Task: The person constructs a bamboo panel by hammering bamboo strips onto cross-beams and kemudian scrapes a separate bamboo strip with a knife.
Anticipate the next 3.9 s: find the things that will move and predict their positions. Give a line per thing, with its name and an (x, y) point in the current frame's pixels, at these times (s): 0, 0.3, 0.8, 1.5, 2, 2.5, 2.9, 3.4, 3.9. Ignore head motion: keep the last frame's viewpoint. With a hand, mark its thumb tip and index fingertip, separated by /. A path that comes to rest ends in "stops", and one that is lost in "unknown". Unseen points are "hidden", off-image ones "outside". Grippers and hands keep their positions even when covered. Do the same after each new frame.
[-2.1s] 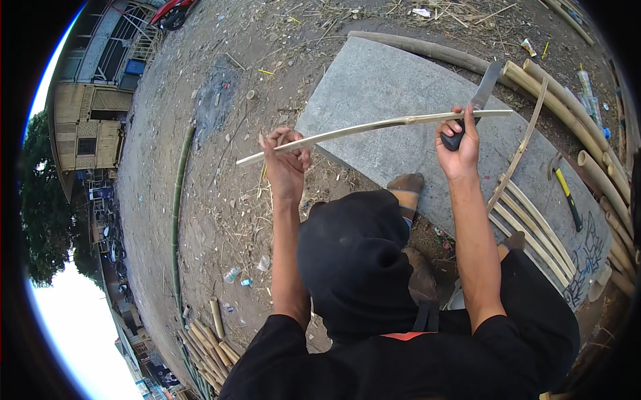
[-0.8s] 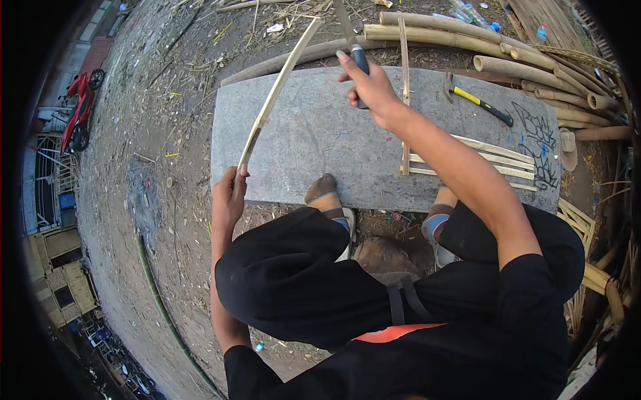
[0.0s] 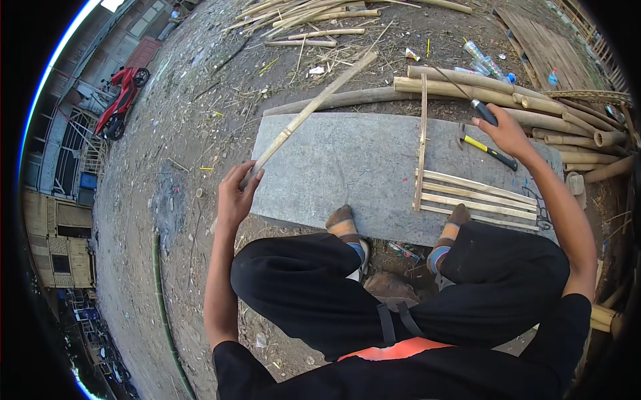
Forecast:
long bamboo strip: (298, 120) (272, 155) (285, 181) (260, 178) (252, 167) (240, 168) (253, 157) stops
black-handled knife: (469, 98) (400, 94) (357, 156) (309, 126) (269, 143) (270, 153) (319, 157) (292, 173) (288, 175)
left hand: (258, 174)/(253, 166) (261, 176)/(252, 169) (273, 197)/(264, 191) (302, 170)/(300, 167) (303, 184)/(284, 171) (176, 154)/(202, 164) (194, 130)/(218, 149) (189, 139)/(214, 153) (190, 143)/(215, 158)
right hand: (476, 121)/(483, 120) (420, 122)/(426, 120) (356, 175)/(358, 180) (302, 171)/(313, 152) (279, 178)/(288, 163) (288, 183)/(293, 166) (319, 192)/(322, 186) (301, 198)/(308, 191) (302, 195)/(311, 194)

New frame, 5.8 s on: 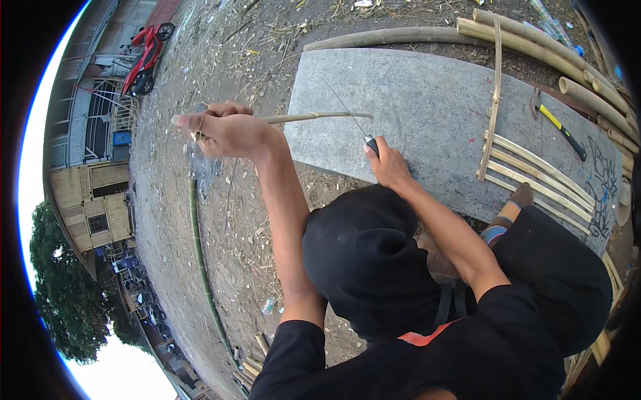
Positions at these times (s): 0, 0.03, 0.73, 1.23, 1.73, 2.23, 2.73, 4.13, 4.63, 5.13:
long bamboo strip: (285, 118) (281, 117) (272, 54) (481, 35) (496, 105) (495, 139) (506, 163) (549, 155) (547, 154) (544, 159)
black-handled knife: (359, 126) (353, 124) (565, 117) (517, 293) (589, 221) (601, 211) (604, 201) stops
bamboo slat panel with cross-beam: (526, 175) (526, 175) (526, 175) (526, 175) (526, 175) (526, 175) (526, 175) (515, 182) stops
left hand: (177, 123)/(218, 128) (174, 122)/(215, 126) (111, 38)/(172, 49) (541, 47)/(510, 40) (562, 154)/(551, 141) (583, 201)/(575, 184) (587, 207)/(587, 199) (484, 121)/(481, 125) (487, 122)/(480, 121) (482, 129)/(476, 125)
right hand: (358, 151)/(368, 149) (359, 152)/(369, 150) (575, 143)/(574, 129) (514, 304)/(525, 300) (581, 247)/(589, 245) (604, 187)/(606, 182) (520, 168)/(516, 149) (558, 165)/(555, 153) (556, 164)/(552, 151) (553, 169)/(549, 156)

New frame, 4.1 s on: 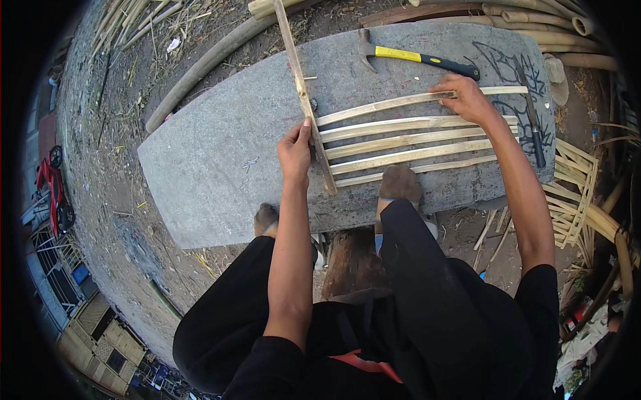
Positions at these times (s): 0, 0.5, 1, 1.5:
long bamboo strip: (423, 97) (418, 99) (417, 107) (417, 111)
left hand: (307, 121)/(311, 122) (310, 121)/(308, 118) (308, 133)/(304, 129) (308, 140)/(305, 136)
right hand: (442, 103)/(431, 90) (437, 105)/(424, 92) (436, 112)/(422, 100) (436, 117)/(423, 105)

